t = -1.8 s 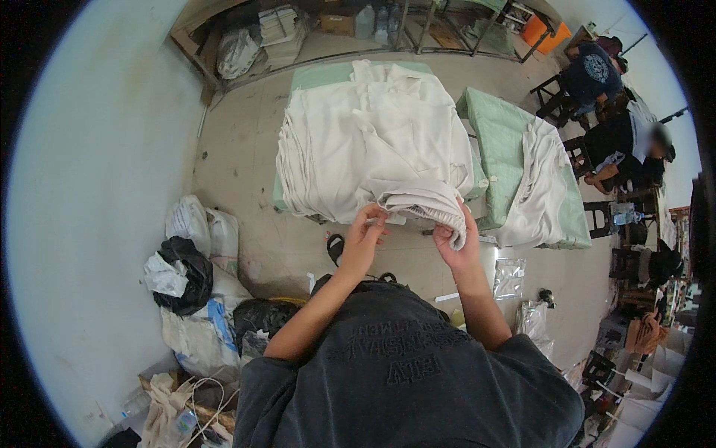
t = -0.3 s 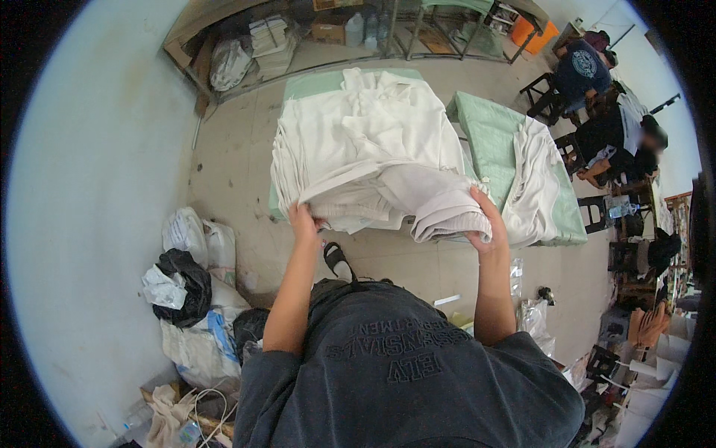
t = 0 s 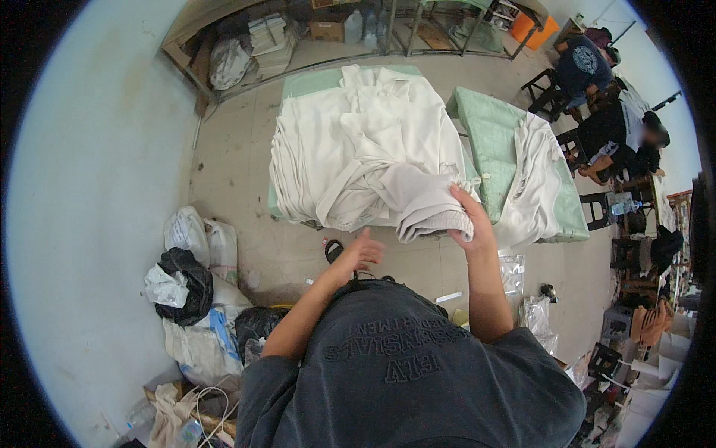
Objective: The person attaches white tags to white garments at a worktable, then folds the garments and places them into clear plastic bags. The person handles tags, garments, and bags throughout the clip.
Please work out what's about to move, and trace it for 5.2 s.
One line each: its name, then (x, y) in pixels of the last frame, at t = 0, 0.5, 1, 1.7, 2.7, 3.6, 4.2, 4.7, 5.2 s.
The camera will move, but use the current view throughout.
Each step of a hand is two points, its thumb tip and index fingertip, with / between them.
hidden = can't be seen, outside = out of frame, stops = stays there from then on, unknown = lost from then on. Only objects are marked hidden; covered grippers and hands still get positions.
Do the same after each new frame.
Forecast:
off-white trousers: (412, 199) (389, 214) (344, 184) (307, 192) outside (403, 439) (398, 437) outside (410, 443)
left hand: (364, 232)/(376, 242) (392, 223)/(380, 209) (312, 244)/(297, 219) (196, 211)/(205, 193) (476, 445)/(475, 442) (467, 416)/(465, 421) (469, 417)/(470, 419) (466, 436)/(468, 439) (463, 431)/(462, 433)
right hand: (453, 187)/(441, 187) (400, 252)/(401, 228) (386, 134)/(394, 123) (435, 180)/(437, 175) (320, 443)/(327, 437) (318, 441)/(317, 438) (350, 422)/(347, 426) outside outside

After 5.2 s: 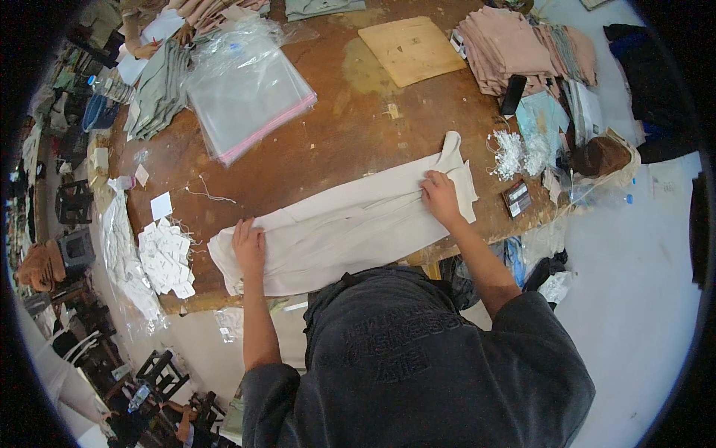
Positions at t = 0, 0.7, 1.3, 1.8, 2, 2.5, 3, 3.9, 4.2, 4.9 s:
off-white trousers: (345, 224) (340, 223) (351, 226) (336, 226) (330, 230) (309, 238) (299, 241) (335, 228) (337, 225) (348, 215)
left hand: (260, 233)/(258, 228) (371, 209)/(376, 187) (415, 220)/(410, 204) (455, 218)/(452, 201) (430, 219)/(425, 207) (360, 248)/(355, 246) (330, 262)/(335, 263) (395, 248)/(387, 236) (396, 245)/(389, 232) (363, 262)/(358, 249)
right hand: (423, 188)/(422, 177) (446, 180)/(442, 158) (447, 179)/(445, 168) (424, 175)/(418, 165) (393, 180)/(380, 176) (381, 216)/(369, 198) (320, 232)/(330, 228) (376, 188)/(356, 182) (374, 197)/(363, 186) (396, 228)/(391, 216)

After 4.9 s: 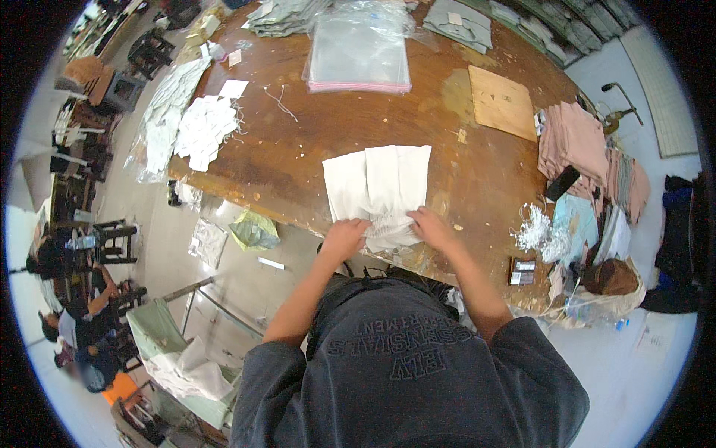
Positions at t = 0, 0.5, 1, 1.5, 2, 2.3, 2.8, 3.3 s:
off-white trousers: (377, 193) (370, 160) (369, 166) (370, 165) (371, 165) (370, 164) (371, 162) (368, 169)
left hand: (364, 239)/(367, 226) (334, 173)/(323, 162) (354, 251)/(345, 249) (337, 215)/(329, 215) (356, 93)/(351, 83) (344, 81)/(344, 76) (341, 89)/(342, 83) (333, 100)/(318, 94)
right hand: (409, 230)/(410, 218) (408, 196)/(417, 185) (410, 240)/(418, 236) (415, 232)/(426, 224) (388, 211)/(396, 192) (388, 212)/(396, 193) (386, 211)/(393, 193) (386, 106)/(400, 100)

